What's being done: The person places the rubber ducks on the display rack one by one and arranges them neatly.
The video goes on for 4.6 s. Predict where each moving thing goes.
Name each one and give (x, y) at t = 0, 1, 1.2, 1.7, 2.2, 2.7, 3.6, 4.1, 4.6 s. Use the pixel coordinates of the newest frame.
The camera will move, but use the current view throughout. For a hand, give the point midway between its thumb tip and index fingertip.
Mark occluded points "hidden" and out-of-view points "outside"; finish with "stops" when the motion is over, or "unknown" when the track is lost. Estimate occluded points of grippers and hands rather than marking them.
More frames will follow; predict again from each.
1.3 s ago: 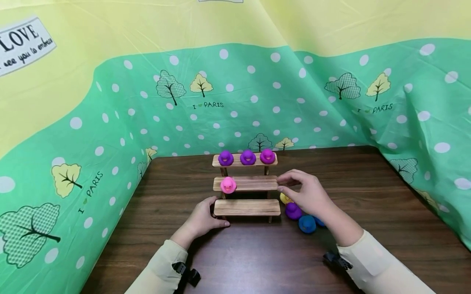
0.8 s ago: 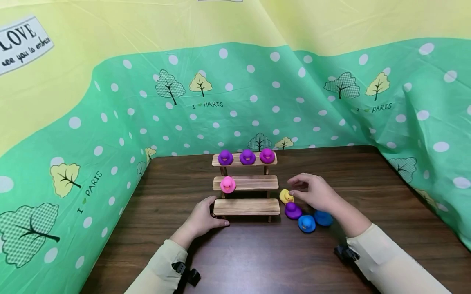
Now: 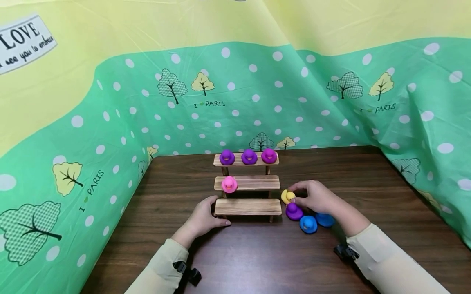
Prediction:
yellow rubber duck: (288, 197) (289, 195) (290, 192) (292, 189) (291, 183) (285, 182) (261, 183) (251, 183) (250, 184)
right hand: (299, 196) (300, 195) (300, 193) (301, 189) (301, 183) (294, 182) (268, 184) (259, 183) (256, 183)

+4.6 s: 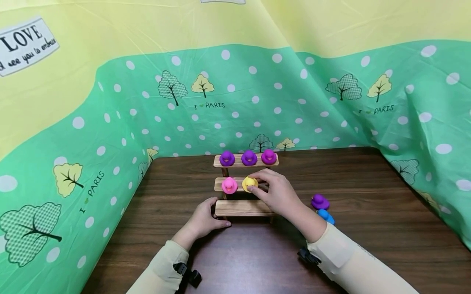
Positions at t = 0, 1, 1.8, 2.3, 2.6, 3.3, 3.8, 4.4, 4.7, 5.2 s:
right hand: (256, 184) (255, 184) (258, 184) (273, 186) (286, 185) (316, 185) (325, 194) (329, 198) (326, 200) (327, 204)

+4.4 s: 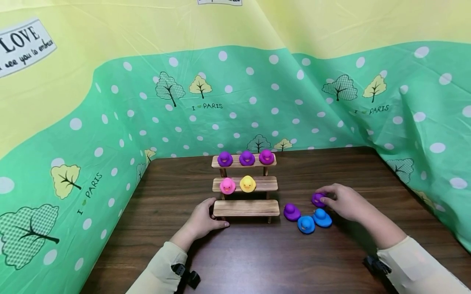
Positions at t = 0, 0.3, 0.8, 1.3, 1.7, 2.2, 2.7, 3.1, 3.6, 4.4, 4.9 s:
purple rubber duck: (319, 200) (317, 200) (319, 200) (318, 200) (318, 200) (319, 201) (318, 200) (317, 199) (309, 195) (296, 188) (288, 183)
right hand: (327, 197) (324, 199) (324, 203) (325, 202) (326, 203) (327, 203) (325, 201) (324, 198) (317, 194) (304, 187) (296, 183)

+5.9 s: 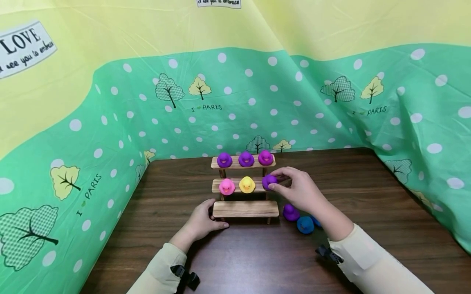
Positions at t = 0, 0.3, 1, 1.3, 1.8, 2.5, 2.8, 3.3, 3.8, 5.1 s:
right hand: (277, 182) (275, 183) (275, 184) (275, 184) (280, 184) (296, 208) stops

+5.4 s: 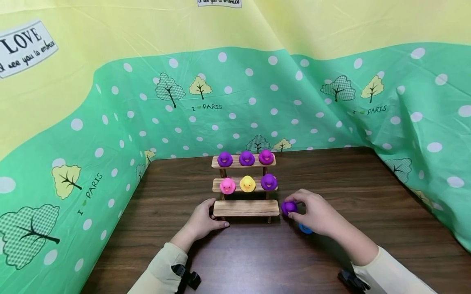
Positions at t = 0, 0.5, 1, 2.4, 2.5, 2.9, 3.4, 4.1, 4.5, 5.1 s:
purple rubber duck: (288, 208) (276, 210) (260, 211) (227, 211) stops
right hand: (295, 210) (283, 212) (266, 214) (231, 212) (230, 211) (229, 212) (229, 212) (229, 212) (230, 211) (238, 211)

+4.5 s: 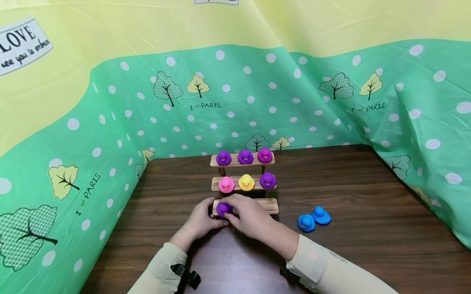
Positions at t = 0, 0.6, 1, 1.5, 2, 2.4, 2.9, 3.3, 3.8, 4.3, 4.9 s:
right hand: (229, 210) (237, 210) (255, 213) (290, 206) (318, 202) (324, 211) (328, 214) stops

